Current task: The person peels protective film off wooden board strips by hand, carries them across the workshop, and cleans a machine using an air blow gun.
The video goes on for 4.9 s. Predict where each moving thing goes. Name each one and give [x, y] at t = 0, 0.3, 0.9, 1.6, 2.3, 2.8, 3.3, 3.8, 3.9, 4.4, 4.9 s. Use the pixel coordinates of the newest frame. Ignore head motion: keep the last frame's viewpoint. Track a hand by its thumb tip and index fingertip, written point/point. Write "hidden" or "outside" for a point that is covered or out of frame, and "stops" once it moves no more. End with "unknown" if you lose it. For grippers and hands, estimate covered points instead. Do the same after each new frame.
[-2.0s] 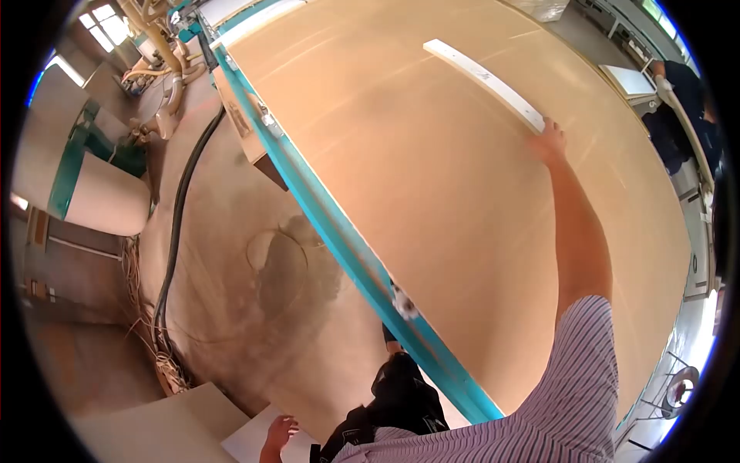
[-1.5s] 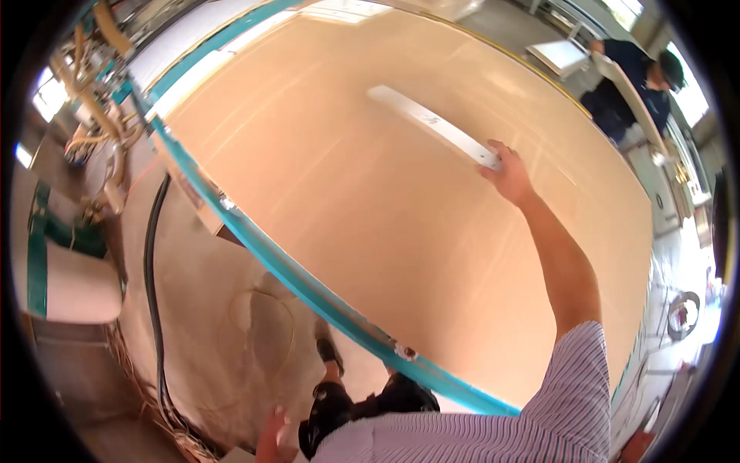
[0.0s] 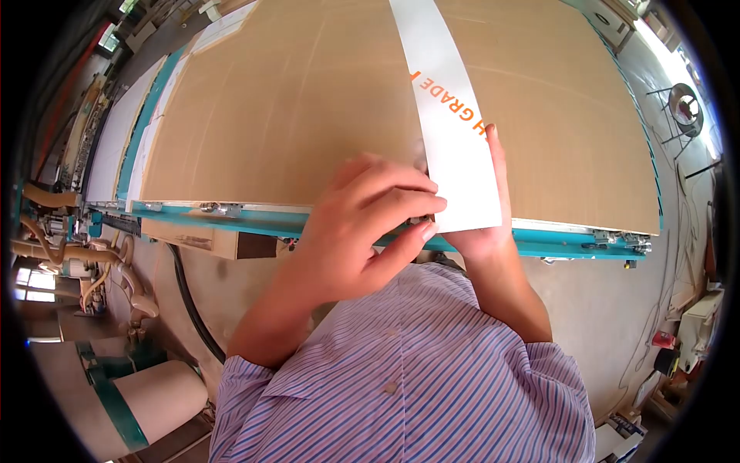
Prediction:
narrow white board strip: [445, 98] [453, 101] [437, 112] [437, 111] [434, 119] [430, 121] [427, 122] [423, 126] stops
narrow protective film printed GRADE: [445, 98] [452, 101] [437, 112] [438, 110] [435, 120] [432, 123] [427, 125] [421, 128] [420, 127] [416, 130] [422, 130]
left hand: [422, 223]/[434, 207] [421, 233]/[433, 224] [407, 238]/[414, 235] [414, 232]/[420, 227] [412, 229]/[419, 229] [425, 245]/[421, 239] [423, 252]/[423, 247] [421, 251]/[419, 243] [420, 252]/[419, 245] [420, 257]/[417, 247] [426, 256]/[423, 247]
right hand: [497, 130]/[441, 121] [501, 129]/[444, 122] [489, 134]/[429, 133] [487, 133]/[429, 137] [489, 137]/[432, 138] [488, 141]/[430, 143] [481, 143]/[425, 143] [477, 144]/[419, 145] [476, 145]/[418, 146] [474, 147]/[414, 146] [479, 147]/[421, 146]

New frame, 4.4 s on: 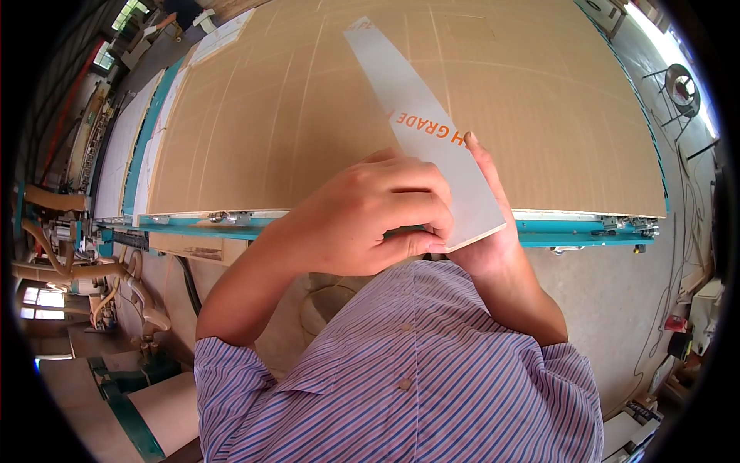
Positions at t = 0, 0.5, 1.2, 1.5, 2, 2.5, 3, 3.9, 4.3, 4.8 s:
narrow white board strip: [425, 124] [432, 124] [430, 125] [427, 126] [428, 126] [431, 127] [434, 126] [395, 129] [337, 145] [236, 205]
narrow protective film printed GRADE: [425, 124] [432, 124] [430, 125] [427, 126] [428, 126] [431, 127] [434, 126] [395, 129] [337, 145] [226, 211]
left hand: [439, 248]/[436, 238] [444, 247]/[441, 237] [441, 251]/[438, 242] [437, 254]/[434, 244] [436, 254]/[437, 248] [436, 246]/[438, 243] [435, 241]/[451, 236] [398, 241]/[406, 233] [345, 253]/[342, 240] [262, 289]/[252, 284]
right hand: [483, 137]/[424, 139] [488, 137]/[431, 139] [486, 139]/[431, 141] [483, 141]/[426, 145] [490, 142]/[434, 142] [489, 144]/[437, 146] [490, 139]/[438, 145] [452, 129]/[399, 143] [388, 142]/[338, 158] [268, 198]/[241, 218]

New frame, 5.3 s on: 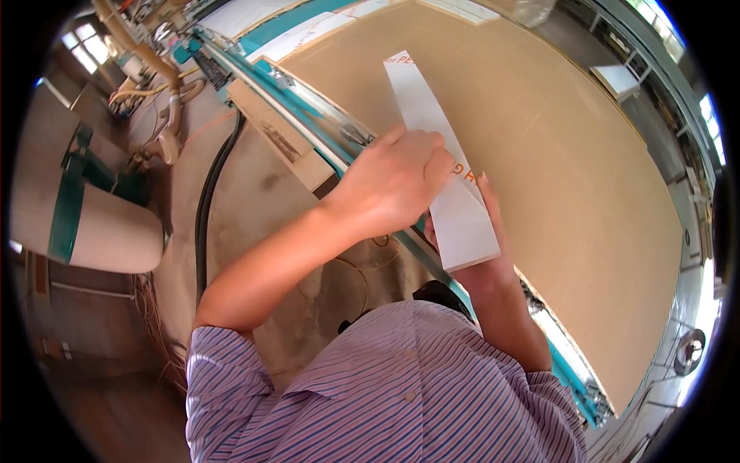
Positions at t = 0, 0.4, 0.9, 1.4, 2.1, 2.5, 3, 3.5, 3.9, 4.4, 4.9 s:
narrow white board strip: [439, 150] [339, 121] [260, 102] [255, 143] [254, 115] [232, 139] [254, 124] [227, 148] [225, 156] [328, 72] [387, 58]
narrow protective film printed GRADE: [452, 162] [321, 110] [221, 87] [172, 131] [185, 110] [174, 139] [158, 118] [173, 138] [101, 160] [169, 151] [198, 177]
left hand: [438, 178]/[432, 172] [290, 102]/[284, 98] [180, 76]/[177, 74] [110, 109]/[107, 110] [160, 119]/[156, 122] [119, 128]/[120, 133] [119, 118]/[122, 109] [147, 123]/[149, 125] [102, 159]/[105, 167] [167, 147]/[171, 145] [193, 173]/[198, 173]
right hand: [485, 179]/[444, 178] [362, 122]/[329, 134] [287, 89]/[263, 109] [264, 106]/[268, 138] [226, 92]/[240, 114] [209, 105]/[222, 127] [222, 101]/[239, 121] [203, 110]/[221, 127] [205, 99]/[216, 103] [289, 77]/[299, 84] [359, 60]/[366, 64]

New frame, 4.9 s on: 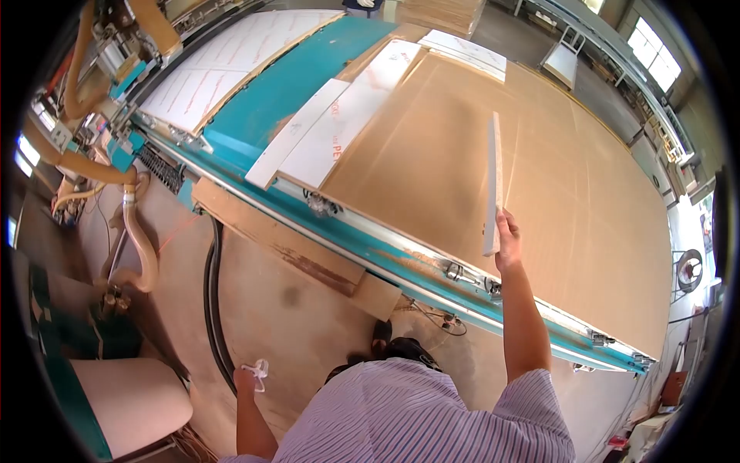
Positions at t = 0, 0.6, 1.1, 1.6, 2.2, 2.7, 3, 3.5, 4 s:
narrow white board strip: [494, 183] [489, 182] [492, 184] [487, 162] [486, 177] stops
narrow protective film printed GRADE: [258, 373] [267, 338] [256, 299] [262, 247] [283, 224] [249, 213] [228, 215] [246, 195] [239, 178]
left hand: [248, 370]/[254, 367] [257, 334]/[263, 330] [254, 289]/[259, 290] [256, 244]/[259, 240] [248, 219]/[263, 214] [253, 207]/[260, 204] [226, 203]/[227, 204] [248, 171]/[249, 180] [240, 157]/[245, 159]
right hand: [501, 214]/[496, 209] [489, 202]/[491, 205] [482, 202]/[489, 197] [440, 191]/[449, 175] [310, 222]/[307, 220] [250, 217]/[253, 202] [270, 185]/[275, 183] [272, 183]/[277, 185] [276, 190]/[275, 190]

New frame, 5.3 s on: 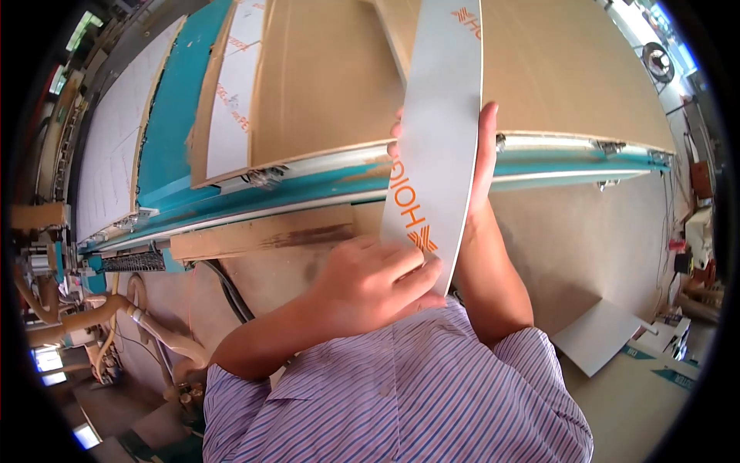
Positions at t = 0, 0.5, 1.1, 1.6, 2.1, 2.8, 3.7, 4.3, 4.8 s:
narrow protective film printed GRADE: hidden hidden [516, 323] [517, 321] [512, 319] [513, 321] [516, 338] stops
wider white board strip: [439, 127] [505, 162] [510, 163] [514, 162] [513, 165] [517, 170] [544, 163] [526, 185] [526, 187]
wider protective film with orange logo: [439, 127] [539, 184] [545, 186] [551, 186] [549, 191] [554, 200] [579, 196] [559, 230] [559, 229]
left hand: [436, 306]/[434, 267] [518, 316]/[529, 302] [529, 307]/[538, 303] [532, 311]/[541, 303] [532, 316]/[537, 309] [530, 321]/[535, 315] [531, 341]/[535, 337] [523, 341]/[529, 339] [523, 336]/[530, 336]
right hand: [499, 107]/[415, 105] [590, 156]/[534, 150] [592, 156]/[544, 148] [595, 156]/[548, 153] [595, 162]/[549, 154] [599, 168]/[557, 155] [614, 190]/[574, 176] stops

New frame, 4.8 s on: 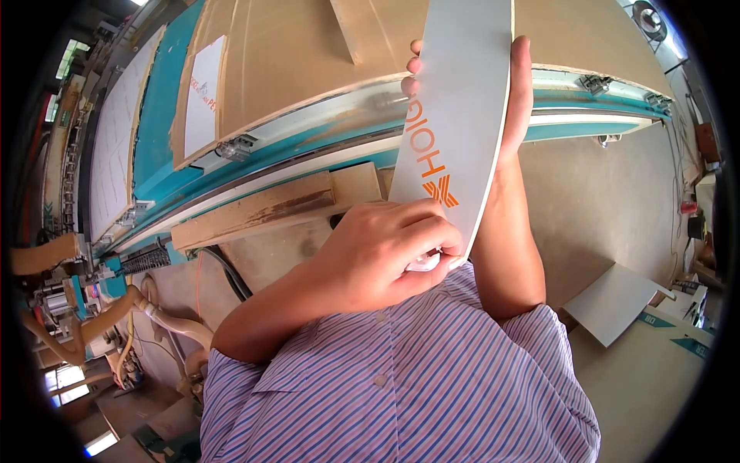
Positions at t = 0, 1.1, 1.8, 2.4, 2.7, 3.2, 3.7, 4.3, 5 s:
narrow protective film printed GRADE: [423, 262] [418, 266] [421, 290] [421, 277] [402, 264] hidden hidden hidden hidden
wider white board strip: [461, 98] [463, 98] [460, 93] [461, 93] [461, 95] [467, 80] [481, 55] [459, 55] [431, 48]
wider protective film with orange logo: [461, 98] [463, 98] [460, 93] [461, 93] [461, 95] [467, 80] [480, 53] [455, 53] [415, 63]
left hand: [446, 256]/[447, 251] [440, 259]/[444, 251] [415, 270]/[431, 255] [418, 262]/[426, 253] [424, 258]/[422, 246] [428, 269]/[432, 255] [392, 189]/[395, 184] [400, 164]/[396, 158] [358, 28]/[354, 23]
right hand: [528, 45]/[440, 26] [522, 51]/[448, 38] [521, 44]/[455, 43] [516, 49]/[457, 50] [517, 52]/[460, 53] [517, 49]/[460, 56] [522, 40]/[462, 39] [494, 40]/[434, 41] [457, 43]/[411, 49]

